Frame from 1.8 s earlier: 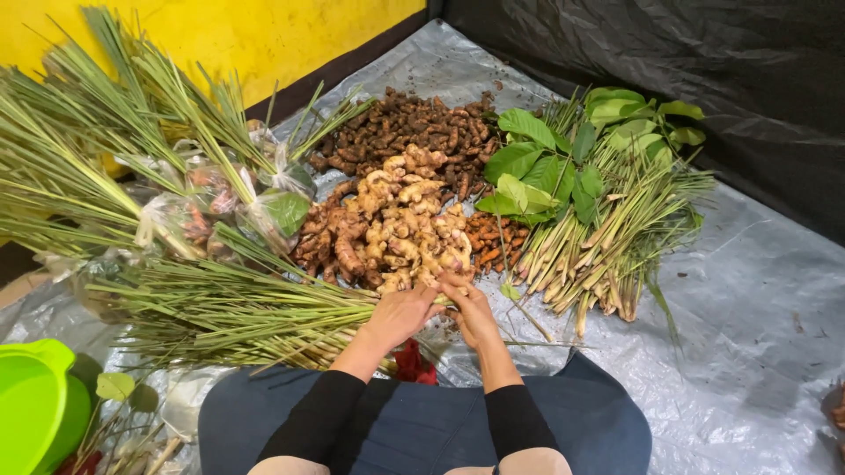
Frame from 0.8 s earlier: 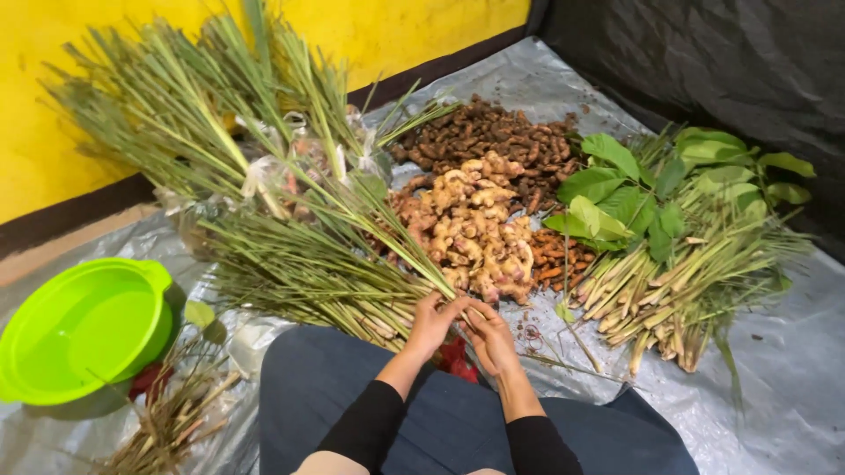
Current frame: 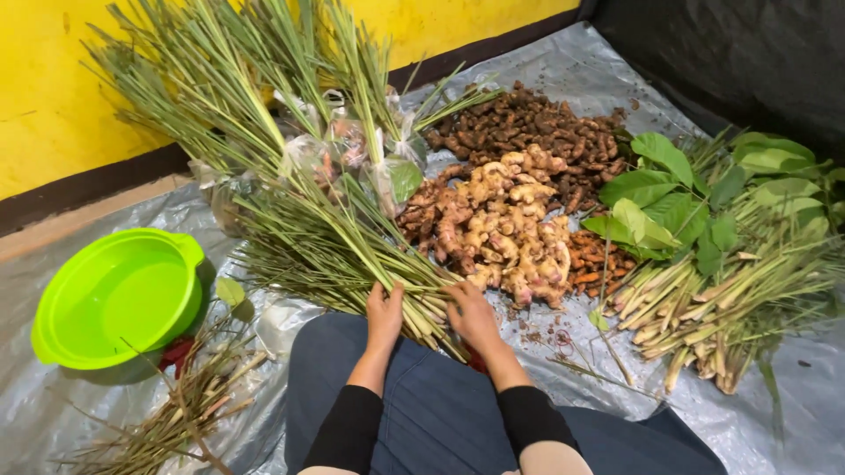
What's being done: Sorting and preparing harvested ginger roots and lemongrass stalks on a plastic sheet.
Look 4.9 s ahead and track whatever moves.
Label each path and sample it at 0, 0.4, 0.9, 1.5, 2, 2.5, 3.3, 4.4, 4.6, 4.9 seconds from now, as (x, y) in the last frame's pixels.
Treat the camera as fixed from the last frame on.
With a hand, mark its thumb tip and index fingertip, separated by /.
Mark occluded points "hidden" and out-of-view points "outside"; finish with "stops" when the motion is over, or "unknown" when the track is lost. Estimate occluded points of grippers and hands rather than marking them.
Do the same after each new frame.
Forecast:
lemongrass bundle: (363, 244) (362, 239) (404, 239) (426, 220) (345, 241) (349, 241) (380, 249) hidden hidden hidden
left hand: (399, 285)/(396, 283) (408, 281)/(391, 280) (413, 281)/(409, 294) (419, 288)/(395, 285) (410, 284)/(400, 283) (414, 286)/(398, 287) (476, 378)/(482, 342) (521, 327)/(520, 319) (526, 332)/(524, 323) (528, 341)/(527, 333)
right hand: (449, 306)/(440, 291) (439, 292)/(438, 286) (451, 282)/(453, 269) (469, 286)/(469, 270) (413, 275)/(409, 257) (428, 280)/(428, 266) (551, 330)/(550, 324) (644, 326)/(646, 331) (680, 333)/(679, 338) (691, 329)/(711, 335)

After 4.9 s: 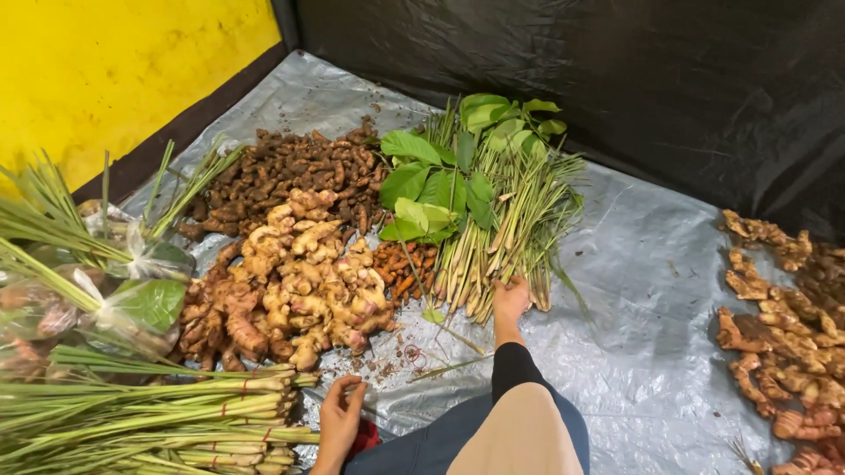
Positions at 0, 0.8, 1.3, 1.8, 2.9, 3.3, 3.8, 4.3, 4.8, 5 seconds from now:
lemongrass bundle: (515, 237) (404, 291) (318, 285) (328, 285) (305, 285) (304, 301) (290, 298) (297, 294) (303, 295) (306, 296)
left hand: (365, 389)/(363, 381) (362, 387)/(352, 367) (346, 382)/(353, 369) (350, 380)/(357, 367) (339, 377)/(344, 364) (333, 378)/(336, 360) (341, 381)/(339, 367) (345, 380)/(342, 367) (345, 386)/(345, 374) (345, 386)/(345, 375)
right hand: (498, 281)/(513, 277) (372, 368)/(377, 355) (358, 388)/(360, 382) (490, 304)/(512, 300) (376, 334)/(372, 334) (348, 389)/(339, 360) (352, 380)/(344, 371) (478, 261)/(479, 256) (477, 260)/(486, 245) (482, 258)/(489, 257)

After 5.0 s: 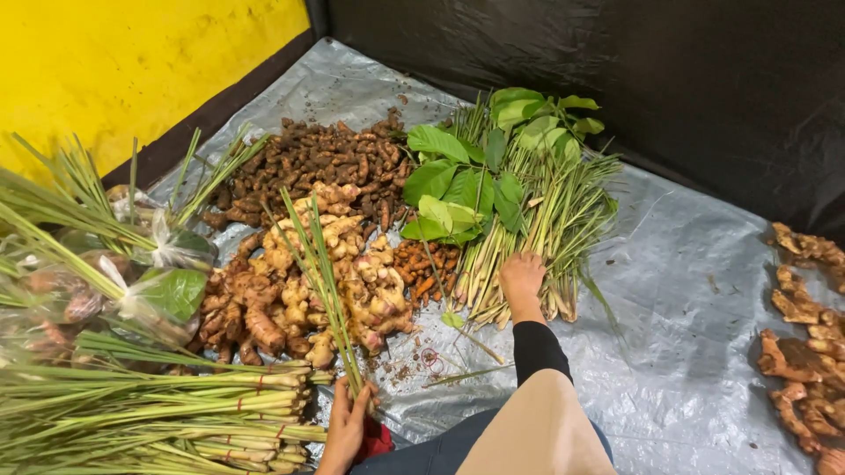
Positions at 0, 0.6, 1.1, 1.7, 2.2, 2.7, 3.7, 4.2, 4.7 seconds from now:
lemongrass bundle: (330, 297) (326, 296) (323, 294) (298, 305) (274, 312) (229, 350) (248, 388) (265, 398) (264, 433)
left hand: (367, 392)/(367, 380) (366, 396)/(367, 382) (363, 395)/(362, 381) (352, 397)/(346, 376) (337, 394)/(340, 379) (317, 400)/(337, 384) (315, 383)/(343, 393) (352, 371)/(351, 371) (380, 390)/(351, 380)
right hand: (511, 264)/(518, 263) (519, 279)/(523, 251) (508, 273)/(532, 268) (375, 384)/(367, 364) (344, 423)/(343, 410) (350, 393)/(340, 390) (379, 366)/(376, 351) (408, 334)/(401, 333) (431, 349)/(430, 346)

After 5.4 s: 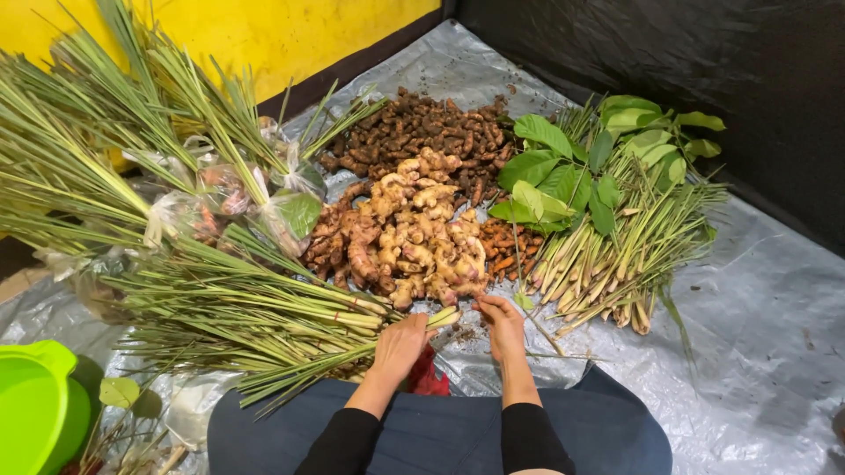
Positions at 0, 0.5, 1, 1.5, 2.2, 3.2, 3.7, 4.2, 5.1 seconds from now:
lemongrass bundle: (350, 354) (347, 353) (347, 353) (347, 352) (344, 346) (342, 342) (343, 273) (331, 270) (286, 291)
red rubber band: (475, 305) (481, 302) (478, 297) (454, 306) (427, 319) hidden hidden hidden hidden
left hand: (435, 332)/(420, 328) (433, 330)/(418, 327) (431, 328)/(416, 327) (430, 331)/(418, 329) (425, 316)/(417, 300) (423, 324)/(431, 313) (411, 314)/(431, 295) (415, 325)/(411, 327) (340, 313)/(310, 324)
right hand: (482, 305)/(484, 297) (488, 299)/(494, 287) (486, 300)/(497, 290) (439, 326)/(455, 290) (435, 327)/(430, 338) (461, 302)/(451, 293) (440, 320)/(437, 314) (428, 329)/(419, 317) (448, 316)/(442, 309)

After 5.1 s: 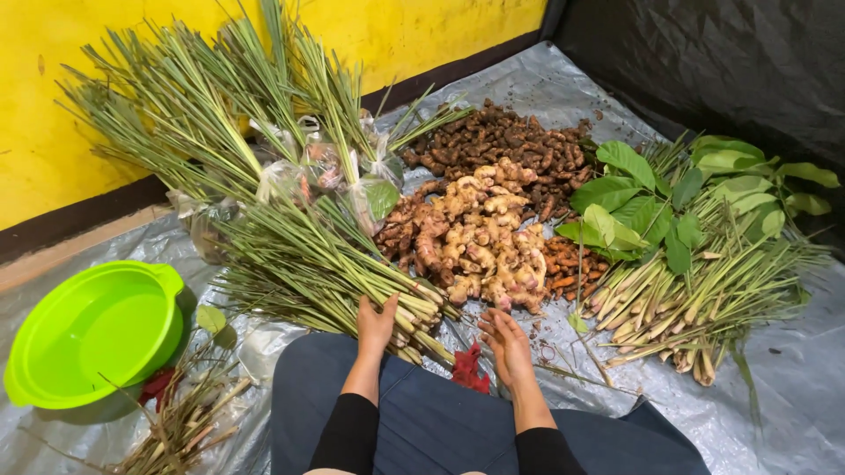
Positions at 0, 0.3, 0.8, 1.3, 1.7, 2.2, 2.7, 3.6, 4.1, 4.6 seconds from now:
lemongrass bundle: hidden hidden hidden hidden hidden (679, 275) (623, 288) (511, 252) (471, 253) (440, 250)
left hand: (395, 291)/(364, 297) (390, 301)/(351, 287) (434, 309)/(432, 296) (485, 331)/(487, 324) (485, 337)/(487, 329) (487, 343)/(488, 332) (485, 341)/(489, 332) (471, 330)/(476, 313) (459, 320)/(462, 304) (458, 318)/(458, 309)
right hand: (497, 316)/(492, 308) (509, 313)/(506, 306) (563, 308)/(551, 310) (615, 305)/(616, 307) (631, 296)/(647, 294) (632, 303)/(666, 298) (565, 300)/(569, 299) (473, 345)/(466, 322) (471, 331)/(469, 323) (466, 339)/(465, 331)

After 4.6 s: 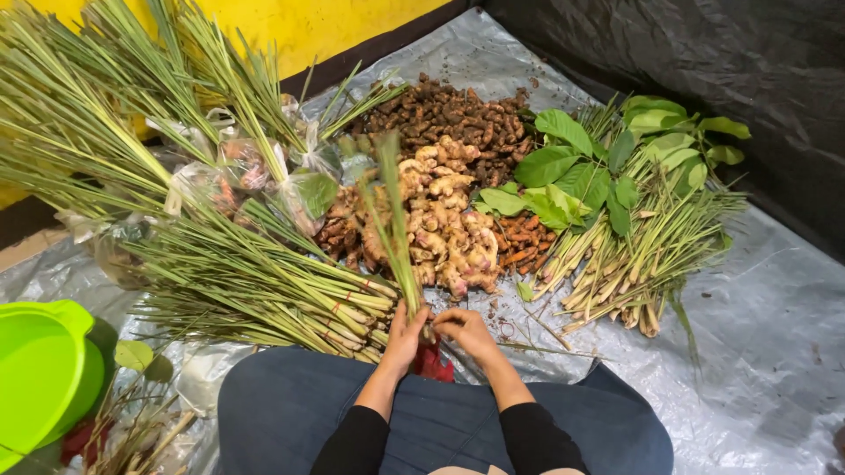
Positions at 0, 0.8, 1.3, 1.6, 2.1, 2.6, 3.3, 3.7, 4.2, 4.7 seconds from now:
lemongrass bundle: (399, 244) (380, 238) (399, 237) (364, 233) (365, 242) (358, 268) (357, 336) stops
red rubber band: hidden hidden hidden hidden hidden hidden hidden (516, 329) (508, 302) (500, 293)
left hand: (425, 309)/(424, 300) (407, 305)/(409, 300) (427, 310)/(424, 304) (411, 305)/(427, 300) (427, 313)/(433, 299) (454, 328)/(447, 317) (446, 318)/(438, 306) stops
right hand: (435, 328)/(433, 322) (438, 313)/(445, 293) (420, 328)/(418, 323) (422, 317)/(412, 318) (430, 314)/(420, 313) (461, 298)/(457, 292) (500, 285)/(497, 287) (521, 322)/(517, 320) (511, 296)/(514, 289) (500, 284)/(507, 279)

